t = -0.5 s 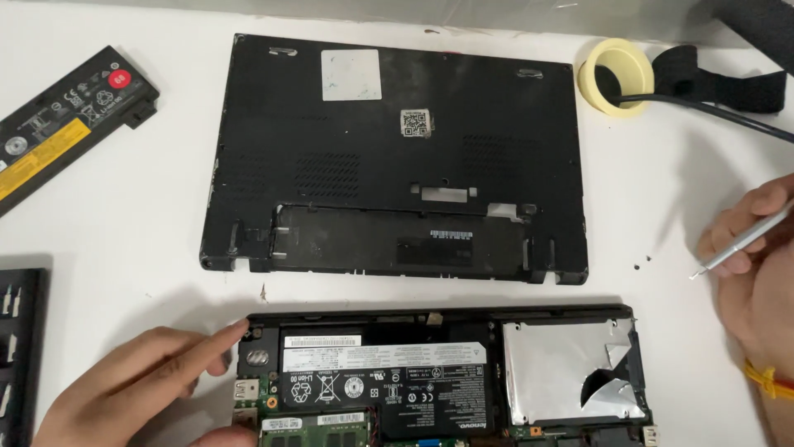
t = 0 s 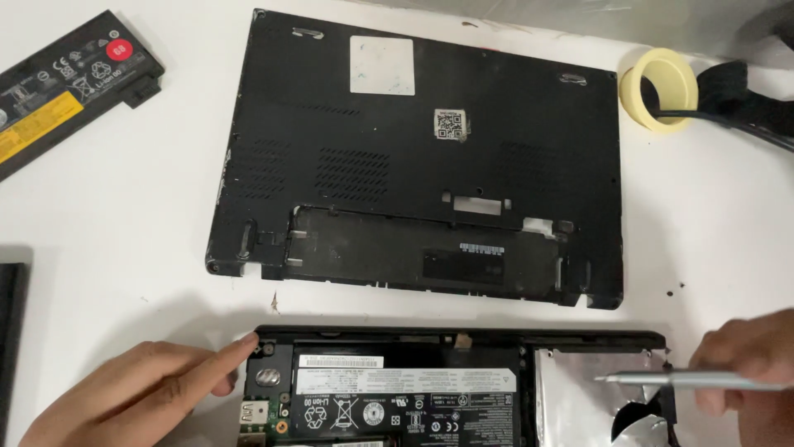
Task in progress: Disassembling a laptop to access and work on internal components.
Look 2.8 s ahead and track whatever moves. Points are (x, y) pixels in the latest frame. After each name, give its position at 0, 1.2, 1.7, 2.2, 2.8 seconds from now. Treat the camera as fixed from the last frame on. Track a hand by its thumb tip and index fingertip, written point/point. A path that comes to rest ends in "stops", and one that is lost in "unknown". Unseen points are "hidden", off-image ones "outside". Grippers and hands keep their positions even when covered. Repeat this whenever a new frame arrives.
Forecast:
silver precision screwdriver: (689, 379) (647, 389) (756, 344) outside (783, 269)
left hand: (196, 413)/(229, 351) (206, 421)/(236, 345) (205, 405)/(230, 344) (213, 387)/(223, 312) (224, 429)/(219, 329)
right hand: (769, 375)/(738, 378) (637, 385)/(632, 380) outside/(775, 345) outside outside/(789, 255)

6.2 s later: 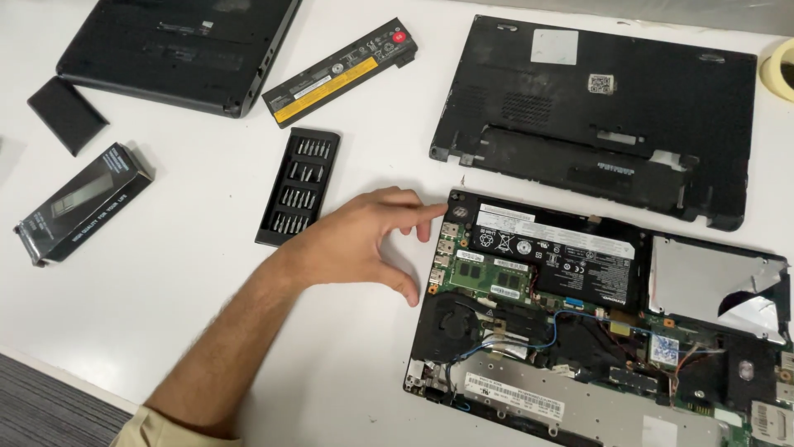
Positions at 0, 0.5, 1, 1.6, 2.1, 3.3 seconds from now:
left hand: (419, 303)/(451, 213) (419, 332)/(458, 206) (463, 280)/(450, 159) (467, 273)/(465, 188) (464, 276)/(475, 211) (457, 259)/(461, 201)

